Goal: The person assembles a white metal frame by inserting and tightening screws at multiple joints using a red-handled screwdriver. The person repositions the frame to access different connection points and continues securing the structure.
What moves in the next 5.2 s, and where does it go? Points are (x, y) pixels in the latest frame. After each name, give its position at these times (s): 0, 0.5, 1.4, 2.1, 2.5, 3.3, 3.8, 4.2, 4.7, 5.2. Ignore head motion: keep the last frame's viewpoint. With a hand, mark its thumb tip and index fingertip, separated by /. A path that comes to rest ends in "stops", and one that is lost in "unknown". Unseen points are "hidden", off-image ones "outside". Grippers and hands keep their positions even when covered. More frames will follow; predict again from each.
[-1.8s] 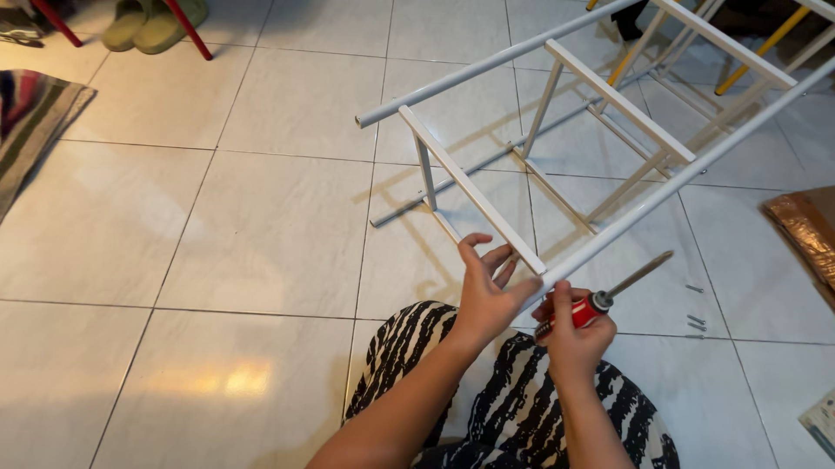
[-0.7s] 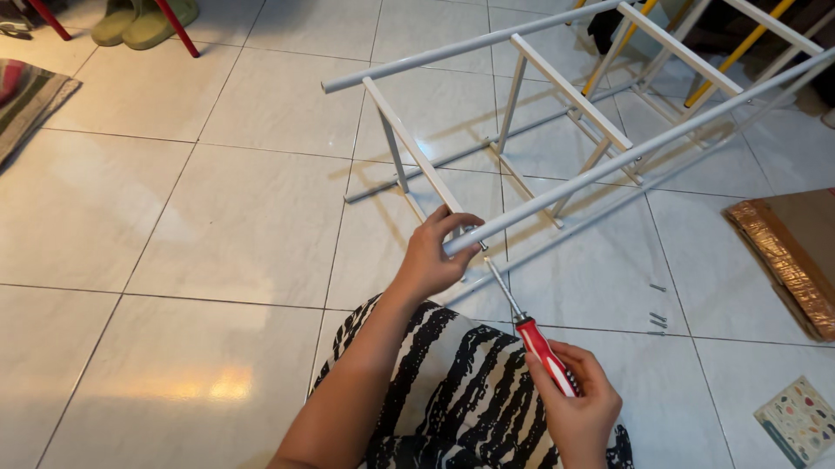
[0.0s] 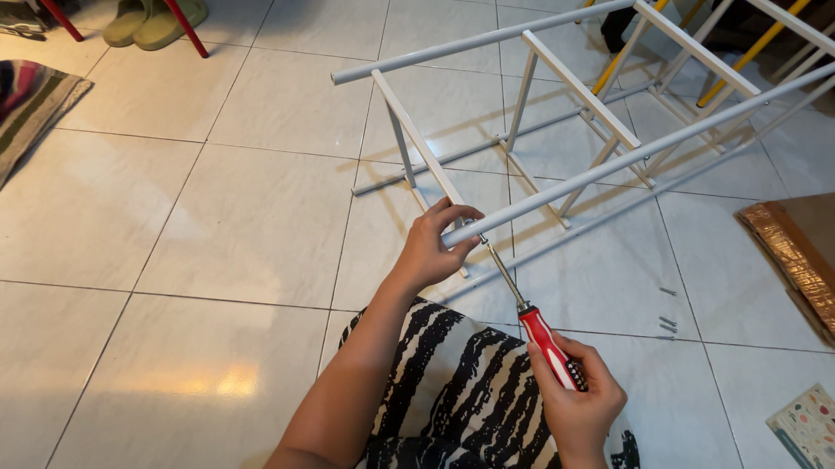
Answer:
red-handled screwdriver: (534, 322) (535, 313) (541, 318) (548, 306) (542, 315) (537, 316) (537, 307) (539, 306) (541, 301) (529, 302)
left hand: (476, 240)/(479, 218) (476, 239)/(478, 217) (483, 239)/(485, 217) (484, 250)/(480, 217) (488, 234)/(478, 218) (462, 220)/(479, 215) (455, 217)/(476, 210) stops
right hand: (537, 346)/(555, 336) (542, 338)/(560, 327) (569, 331)/(544, 328) (594, 317)/(595, 328) (578, 351)/(583, 329) (575, 351)/(574, 334) (595, 336)/(583, 334) (573, 353)/(583, 333) (562, 353)/(588, 332) (584, 338)/(572, 326)

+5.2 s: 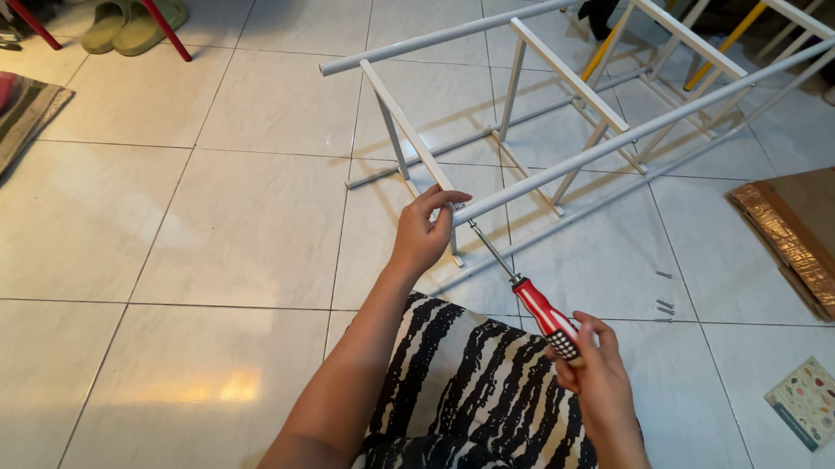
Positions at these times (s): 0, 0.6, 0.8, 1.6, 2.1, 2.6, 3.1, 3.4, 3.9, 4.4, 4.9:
right hand: (583, 326)/(571, 315) (562, 324)/(558, 317) (539, 350)/(568, 322) (551, 334)/(571, 318) (566, 321)/(539, 331) (575, 321)/(550, 322) (555, 337)/(576, 318) (574, 314)/(553, 318) (580, 311)/(546, 319) (576, 326)/(563, 326) (560, 327)/(572, 321)

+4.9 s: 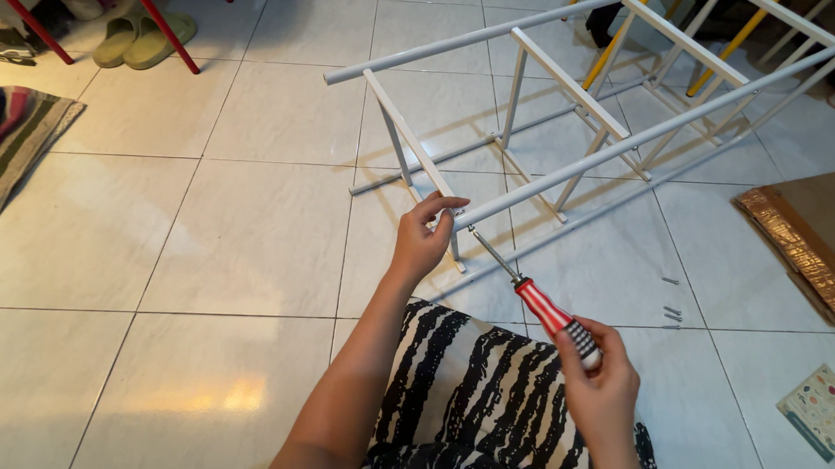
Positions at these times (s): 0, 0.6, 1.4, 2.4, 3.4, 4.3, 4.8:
right hand: (564, 334)/(576, 327) (560, 336)/(570, 324) (576, 327)/(556, 333) (547, 344)/(557, 326) (538, 351)/(561, 332) (574, 326)/(549, 322) (559, 325)/(554, 323)

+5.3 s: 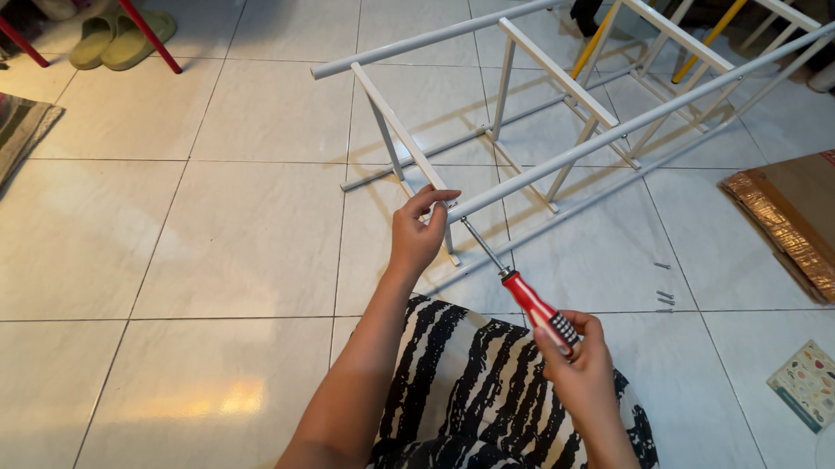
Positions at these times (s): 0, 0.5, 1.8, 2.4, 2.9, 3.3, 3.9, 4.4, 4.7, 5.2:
white metal rack frame: (573, 113) (572, 116) (569, 113) (570, 112) (571, 114) (571, 114) (576, 110) (524, 108) (492, 113) (487, 119)
red-handled screwdriver: (521, 288) (517, 292) (513, 291) (511, 290) (502, 295) (528, 297) (614, 322) (608, 320) (606, 317) (636, 323)
small silver screw: (463, 219) (461, 221) (460, 219) (459, 219) (459, 220) (379, 196) (241, 155) stops
left hand: (440, 205)/(455, 195) (439, 205)/(453, 196) (438, 206)/(452, 194) (436, 205)/(450, 194) (436, 204)/(450, 195) (446, 206)/(439, 190) (522, 162)/(507, 154) (417, 137)/(398, 132) (373, 149)/(352, 129) (488, 138)/(483, 109)
right hand: (539, 330)/(556, 321) (524, 331)/(549, 305) (522, 331)/(550, 310) (510, 328)/(544, 301) (532, 311)/(514, 317) (553, 320)/(537, 319) (622, 343)/(593, 343) (592, 336)/(585, 337) (587, 331)/(582, 332) (620, 332)/(622, 341)

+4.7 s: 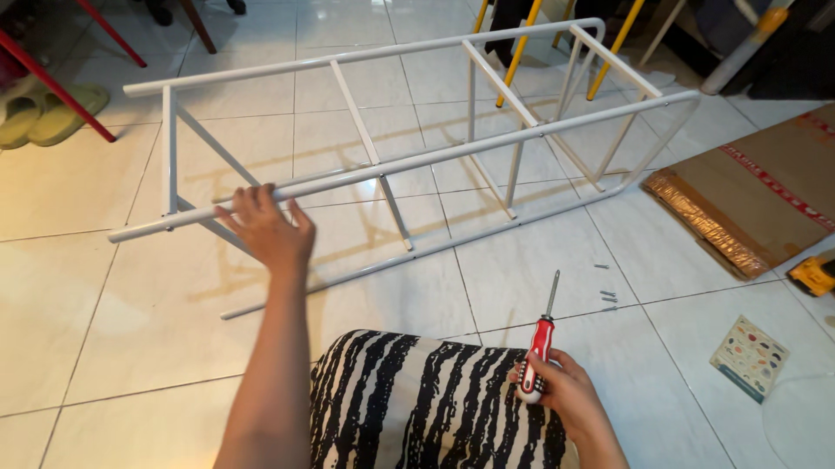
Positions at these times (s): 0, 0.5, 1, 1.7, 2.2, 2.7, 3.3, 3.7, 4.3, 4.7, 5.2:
white metal rack frame: (411, 156) (409, 161) (416, 150) (399, 155) (396, 159) (338, 169) (325, 183) (306, 172) (297, 180) (293, 204) (297, 215)
red-handled screwdriver: (543, 336) (583, 333) (586, 349) (593, 353) stops
left hand: (298, 204)/(274, 188) (412, 179)/(403, 154) (412, 205)/(415, 182) (375, 192)/(373, 195) (366, 187)/(369, 198) (270, 182)/(289, 206) (248, 180)/(238, 181) (265, 199)/(264, 207) (232, 190)/(236, 203) (219, 201)/(219, 217) (218, 214)/(224, 228)
right hand: (532, 352)/(531, 353) (572, 344)/(577, 353) (573, 366)/(598, 368) (455, 156)/(450, 156) (452, 117)/(444, 121) (473, 226)/(493, 227) (466, 265)/(480, 246) (452, 234)/(468, 218) (420, 232)/(441, 216) (397, 247)/(424, 231) (390, 244)/(420, 230)

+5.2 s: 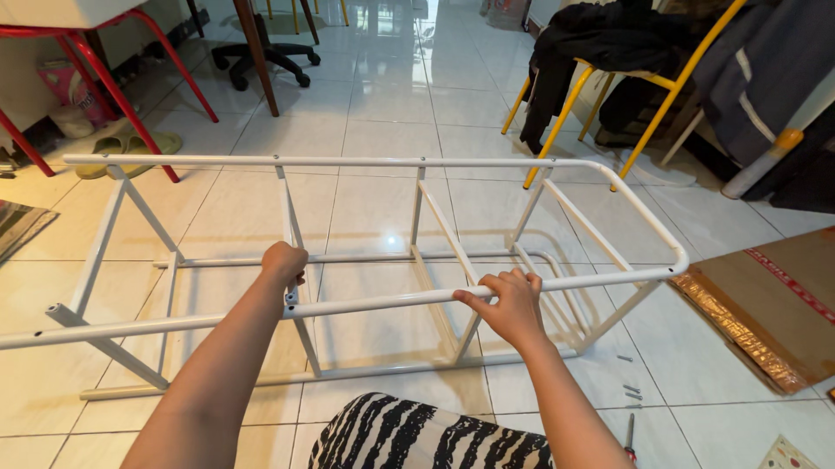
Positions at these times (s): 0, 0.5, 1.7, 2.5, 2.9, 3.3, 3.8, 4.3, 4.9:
white metal rack frame: (368, 263) (375, 261) (391, 244) (412, 234) (383, 256) (355, 269) (328, 289) (327, 297) (333, 295)
small silver screw: (633, 406) (633, 406) (633, 406) (643, 397) (627, 318) (603, 359) (602, 370) stops
left hand: (297, 254)/(299, 267) (491, 278)/(473, 254) (570, 337)/(575, 319) (620, 293)/(611, 273) (603, 333)/(601, 319) (599, 377)/(597, 361) (594, 395)/(593, 379) (595, 394)/(599, 381) (600, 387)/(597, 367)
right hand: (456, 298)/(480, 289) (587, 290)/(605, 265) (671, 406)/(672, 402) (653, 378)/(660, 374) (648, 311)/(649, 306) (632, 353)/(632, 352) (627, 383)/(622, 378) (628, 384)/(621, 379) (625, 375)/(624, 371)

